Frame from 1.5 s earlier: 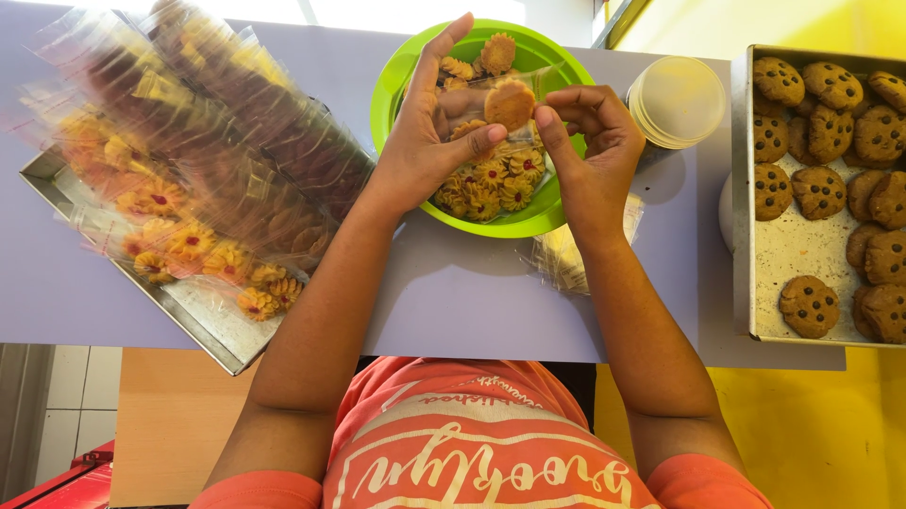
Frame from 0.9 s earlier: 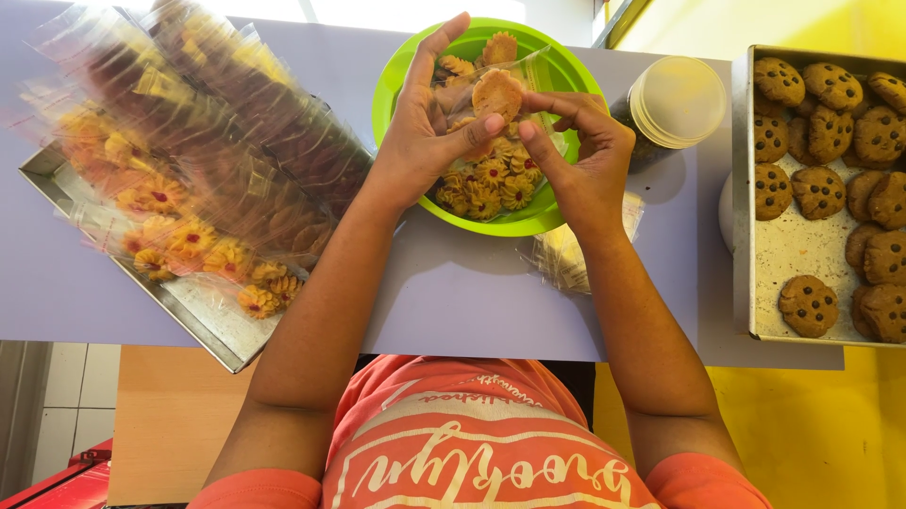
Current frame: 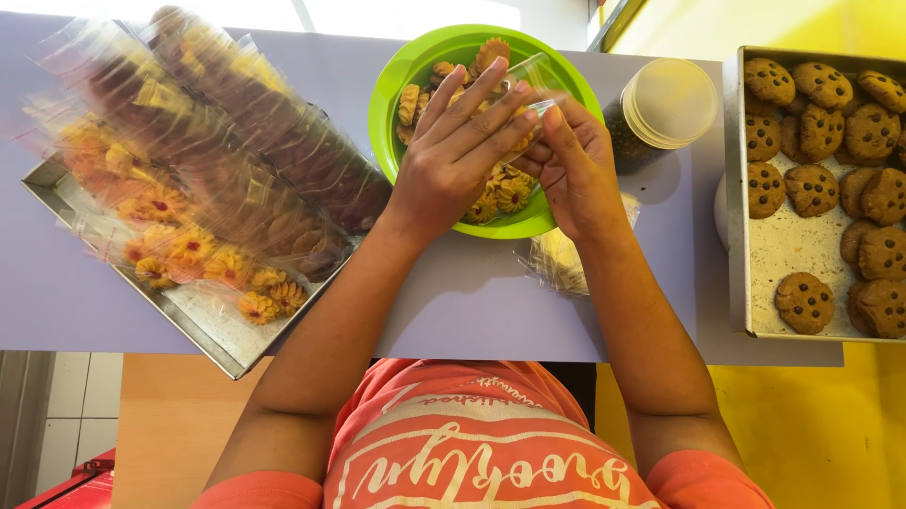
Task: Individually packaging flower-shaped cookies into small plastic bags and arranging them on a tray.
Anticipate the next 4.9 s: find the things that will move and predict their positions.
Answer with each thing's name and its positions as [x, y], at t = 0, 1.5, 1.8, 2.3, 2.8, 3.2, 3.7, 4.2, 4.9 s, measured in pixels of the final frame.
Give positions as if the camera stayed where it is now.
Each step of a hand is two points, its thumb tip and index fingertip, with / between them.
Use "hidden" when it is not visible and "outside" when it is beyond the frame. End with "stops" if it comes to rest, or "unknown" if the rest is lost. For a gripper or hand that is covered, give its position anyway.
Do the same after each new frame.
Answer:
small clear bag of flower cookies: [527, 102] [499, 123] [505, 123] [507, 119] [511, 119] [510, 115] [511, 122] [512, 128] [515, 136]
left hand: [502, 128]/[534, 116] [477, 96]/[460, 105] [477, 96]/[464, 97] [484, 98]/[474, 87] [486, 100]/[485, 72] [488, 98]/[483, 106] [481, 97]/[470, 114] [480, 102]/[470, 110] [503, 129]/[507, 96]
right hand: [550, 112]/[521, 100] [524, 114]/[554, 93] [539, 110]/[546, 112] [534, 107]/[540, 114] [547, 100]/[554, 114] [540, 102]/[548, 110] [547, 103]/[562, 125] [548, 104]/[560, 123] [547, 126]/[535, 114]

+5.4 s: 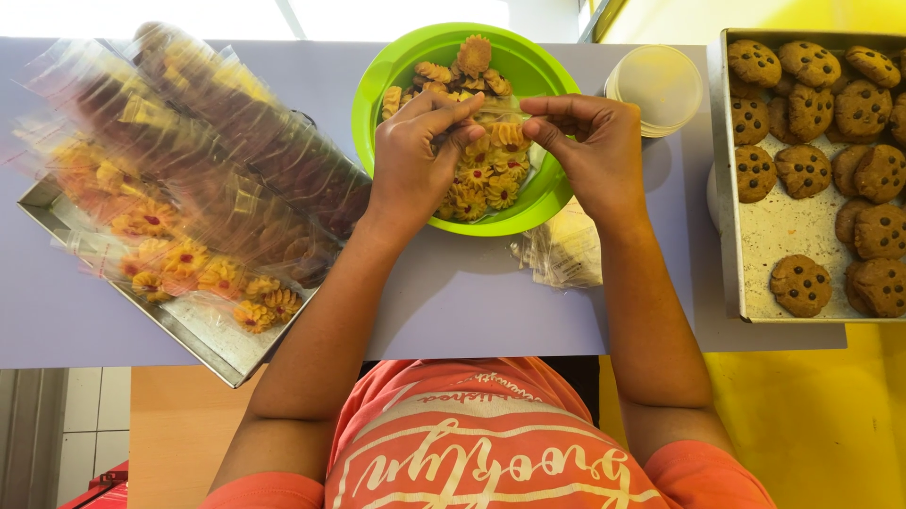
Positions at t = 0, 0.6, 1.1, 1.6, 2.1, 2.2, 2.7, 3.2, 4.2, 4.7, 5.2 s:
small clear bag of flower cookies: [495, 133] [490, 158] [487, 158] [395, 152] [199, 300] [218, 306] [249, 316] [258, 316] [267, 320] stops
left hand: [478, 124]/[480, 93] [473, 137]/[471, 140] [462, 114]/[473, 114] [395, 166]/[364, 104] [201, 310]/[159, 301] [225, 320]/[192, 311] [261, 327]/[230, 317] [272, 327]/[231, 321] [90, 280]/[31, 245] [86, 265]/[90, 272] [113, 278]/[88, 262]
right hand: [519, 123]/[522, 105] [513, 126]/[511, 134] [516, 115]/[525, 143] [508, 117]/[510, 111] [492, 126]/[498, 108] [493, 125]/[499, 107] [493, 128]/[496, 110] [491, 129]/[496, 110] [490, 129]/[494, 111] [313, 206]/[293, 192] [297, 275]/[312, 269]

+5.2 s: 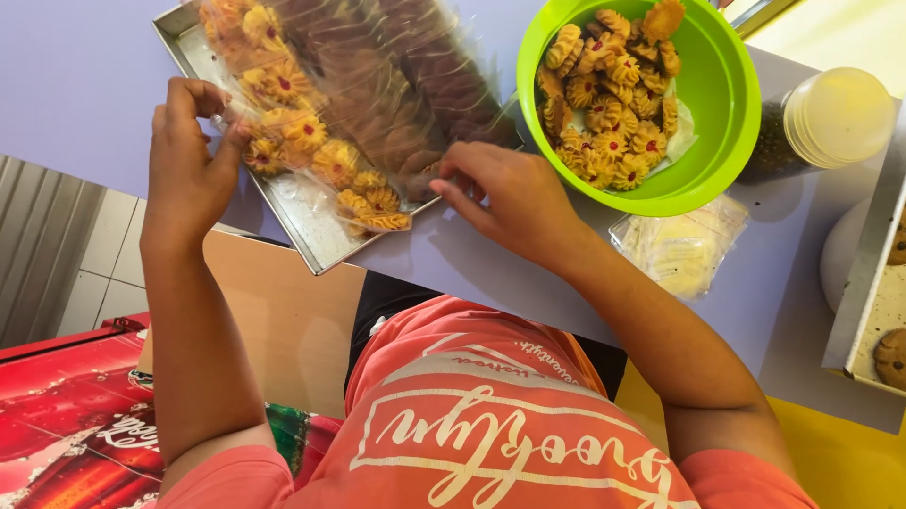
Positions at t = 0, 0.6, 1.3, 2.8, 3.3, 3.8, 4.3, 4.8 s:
left hand: [240, 130]/[224, 106] [246, 103]/[242, 101] [174, 99]/[186, 72] [244, 142]/[196, 86] [280, 165]/[214, 84] [293, 145]/[183, 53] [265, 117]/[230, 55] [277, 80]/[245, 52]
right hand: [436, 186]/[452, 185] [289, 97]/[259, 63] [285, 87]/[259, 87] [259, 98]/[246, 101] [317, 103]/[266, 90] [337, 90]/[295, 76] [302, 83]/[296, 66] [343, 91]/[349, 47]

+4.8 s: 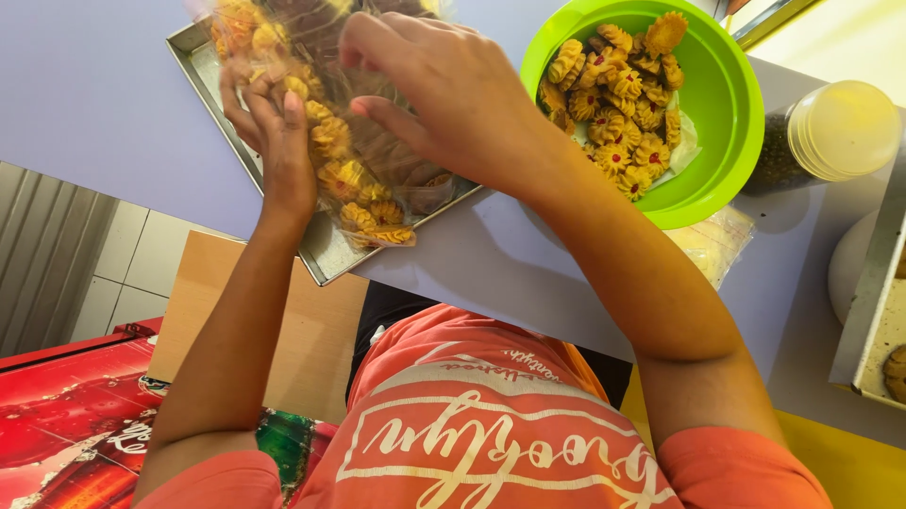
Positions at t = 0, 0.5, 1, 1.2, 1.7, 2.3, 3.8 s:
left hand: [290, 95]/[259, 67] [261, 83]/[233, 52] [193, 95]/[204, 55] [197, 92]/[206, 60] [263, 92]/[261, 91] [286, 82]/[277, 82] [754, 205]/[768, 109]
right hand: [353, 108]/[359, 67] [578, 144]/[591, 114] [666, 157]/[684, 131] [671, 157]/[685, 133] [671, 159]/[687, 132] [737, 146]/[754, 129] [760, 158]/[771, 159]

